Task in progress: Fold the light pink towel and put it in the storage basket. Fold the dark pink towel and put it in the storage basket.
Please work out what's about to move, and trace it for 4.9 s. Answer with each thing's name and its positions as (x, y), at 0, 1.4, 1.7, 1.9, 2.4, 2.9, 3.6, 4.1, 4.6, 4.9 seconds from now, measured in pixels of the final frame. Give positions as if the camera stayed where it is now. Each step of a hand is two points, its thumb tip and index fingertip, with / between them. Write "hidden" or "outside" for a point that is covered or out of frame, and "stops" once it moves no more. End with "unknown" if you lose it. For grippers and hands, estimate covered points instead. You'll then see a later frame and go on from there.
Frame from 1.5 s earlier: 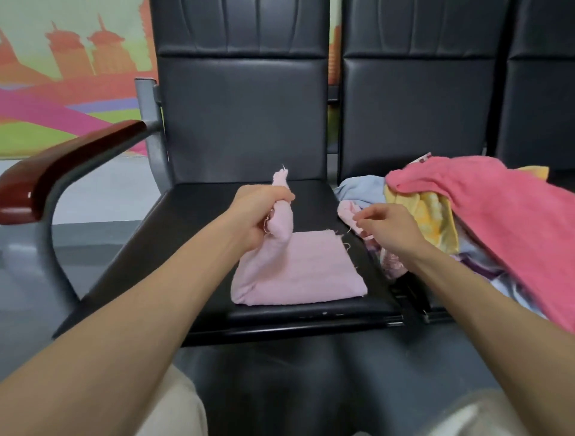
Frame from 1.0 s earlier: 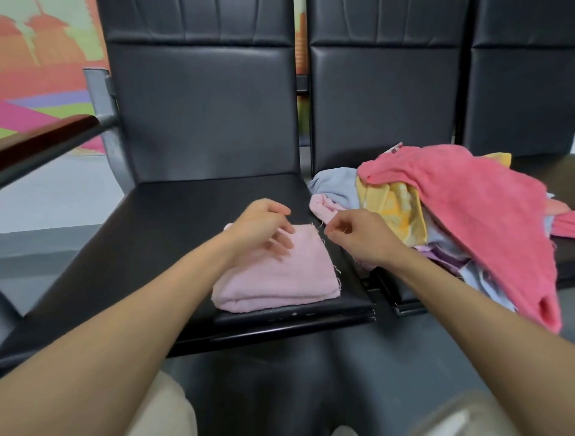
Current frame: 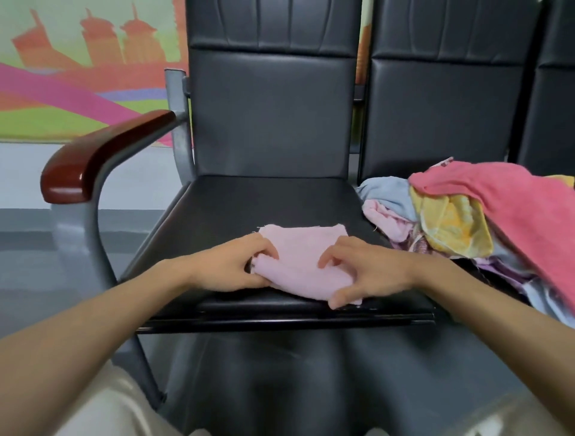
light pink towel: (303, 263) (308, 266) (311, 266) (280, 244) outside outside outside outside hidden hidden
dark pink towel: (521, 211) (521, 211) (521, 211) (521, 211) (521, 211) (521, 211) (521, 211) (521, 211) (521, 211) outside
left hand: (269, 281)/(278, 261) (282, 250)/(271, 252) (277, 249)/(293, 231) (261, 209)/(267, 200) outside outside outside (159, 282)/(161, 285) (410, 223)/(414, 225) (439, 221)/(444, 222)
right hand: (325, 302)/(317, 265) (335, 279)/(336, 270) (339, 283)/(336, 280) (310, 270)/(306, 246) (22, 314)/(88, 296) outside outside (224, 287)/(225, 291) (481, 216)/(476, 215) (495, 208)/(499, 216)

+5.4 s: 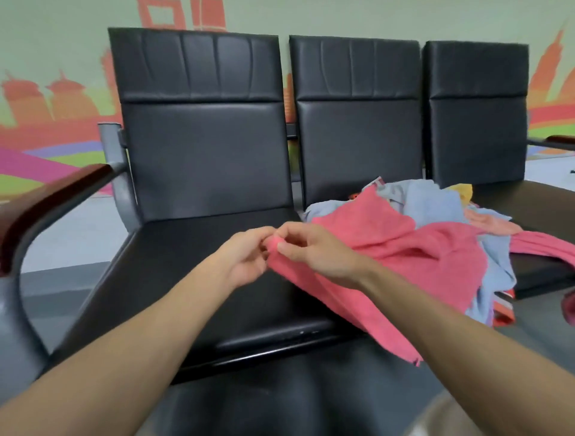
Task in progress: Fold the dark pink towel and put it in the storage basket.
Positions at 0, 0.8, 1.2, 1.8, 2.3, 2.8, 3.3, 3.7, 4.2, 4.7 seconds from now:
dark pink towel: (395, 261) (255, 315) (250, 328) (200, 341) (204, 354) (192, 402) outside outside (210, 408) (216, 371)
left hand: (280, 233)/(285, 235) (181, 294)/(146, 288) (174, 274)/(179, 279) (154, 251)/(152, 263) (126, 268)/(137, 268) (64, 284)/(64, 252) outside (37, 283)/(11, 274) (55, 251)/(63, 267) (53, 241)/(62, 244)
right hand: (276, 249)/(273, 251) (280, 284)/(316, 274) (283, 256)/(288, 264) (299, 249)/(291, 235) (308, 229)/(306, 214) (330, 226)/(322, 206) (351, 165)/(350, 166) (346, 193)/(340, 189) (345, 214)/(350, 222) (341, 211)/(345, 230)

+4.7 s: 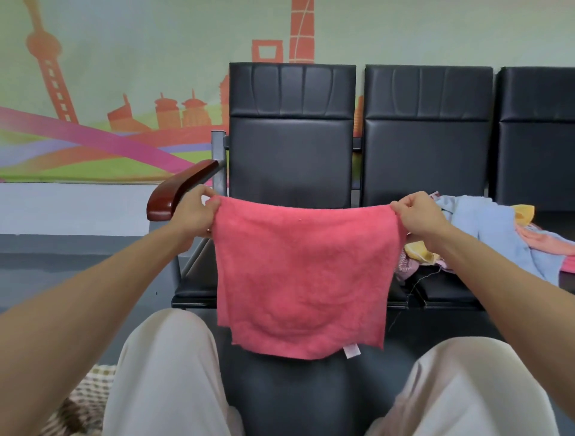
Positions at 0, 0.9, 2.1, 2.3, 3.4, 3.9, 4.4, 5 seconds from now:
dark pink towel: (305, 277) (297, 285) (297, 248) (297, 248) (298, 252) (299, 243) (298, 249) (297, 260)
left hand: (217, 197)/(220, 200) (214, 214)/(215, 219) (274, 252)/(269, 248) (258, 281)/(251, 274) (247, 300)/(251, 280) (254, 254)/(237, 258) (237, 249)/(235, 255) (239, 221)/(241, 223)
right hand: (394, 203)/(395, 216) (376, 222)/(381, 230) (335, 245)/(337, 244) (352, 269)/(353, 267) (354, 298)/(356, 282) (365, 251)/(366, 253) (369, 250)/(370, 258) (353, 228)/(350, 231)

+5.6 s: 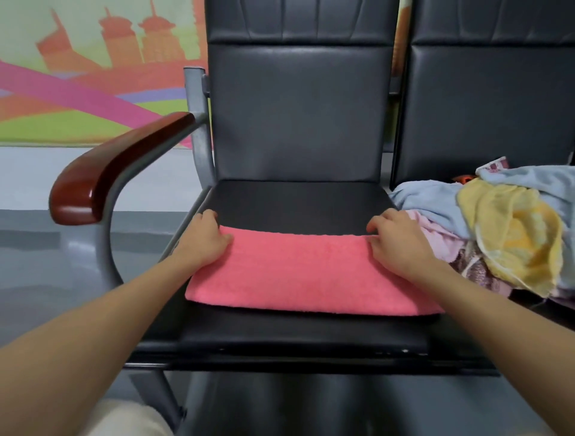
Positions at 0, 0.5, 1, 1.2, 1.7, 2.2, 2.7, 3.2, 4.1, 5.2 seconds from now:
dark pink towel: (305, 272) (295, 282) (357, 292) (383, 290) (391, 287) (358, 306) (340, 307) (352, 314) (355, 300) hidden
left hand: (227, 230)/(215, 222) (223, 260)/(218, 262) (304, 215)/(301, 205) (377, 227)/(373, 215) (384, 244)/(397, 245) (325, 287)/(328, 287) (297, 340)/(307, 295) (297, 265)/(303, 256) (324, 283)/(292, 279) outside
right hand: (373, 234)/(371, 231) (321, 279)/(319, 261) (399, 237)/(393, 223) (439, 237)/(432, 229) (434, 258)/(426, 262) (387, 272)/(370, 272) (355, 339)/(366, 300) (382, 302)/(368, 288) (380, 295)/(374, 288) (13, 376)/(6, 379)

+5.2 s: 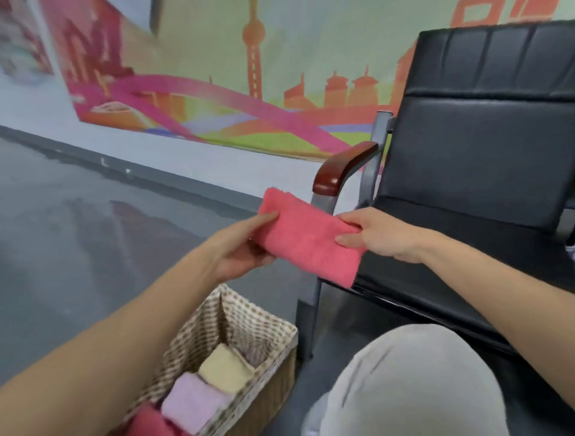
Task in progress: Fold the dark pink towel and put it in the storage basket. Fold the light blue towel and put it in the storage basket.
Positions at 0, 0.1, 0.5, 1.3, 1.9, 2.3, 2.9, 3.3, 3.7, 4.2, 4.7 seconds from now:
dark pink towel: (308, 237) (254, 267) (179, 354) (144, 435) (192, 433) hidden hidden hidden hidden hidden hidden
light blue towel: outside outside outside outside outside outside outside outside (537, 297) (524, 304) (443, 305)
left hand: (281, 218)/(281, 221) (243, 239)/(242, 239) (173, 338)/(164, 345) (156, 397)/(142, 403) (409, 255)/(414, 256) outside outside (563, 250)/(573, 256) (445, 238)/(452, 234) (455, 242)/(450, 245) (418, 233)/(417, 240)
right hand: (334, 241)/(328, 242) (295, 265)/(286, 266) (207, 364)/(215, 360) (190, 397)/(197, 394) (439, 268)/(435, 269) outside outside outside/(573, 267) outside/(572, 285) (527, 311)/(557, 322) (484, 281)/(499, 279)

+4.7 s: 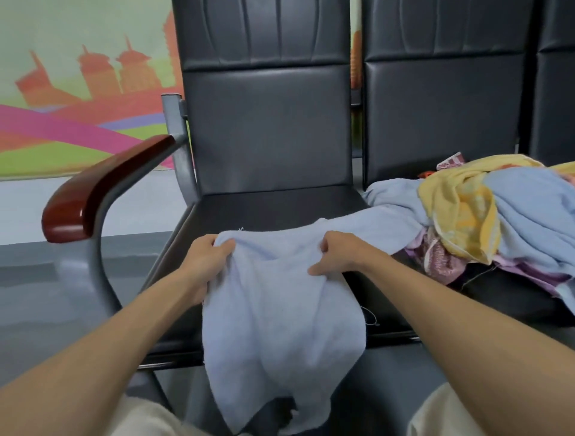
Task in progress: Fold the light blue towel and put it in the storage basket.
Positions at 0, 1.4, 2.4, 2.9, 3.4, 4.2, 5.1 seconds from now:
light blue towel: (283, 310) (331, 327) outside hidden outside (326, 434) (297, 304)
left hand: (231, 241)/(235, 247) (252, 233)/(249, 237) (215, 262)/(215, 231) (129, 172)/(140, 193) (143, 232)/(135, 222) (164, 197)/(167, 205) (201, 212)/(201, 214)
right hand: (309, 267)/(322, 256) (393, 201)/(392, 194) (449, 228)/(442, 190) (545, 128)/(532, 149) (488, 174)/(488, 171) (460, 194)/(451, 202) (371, 210)/(379, 206)

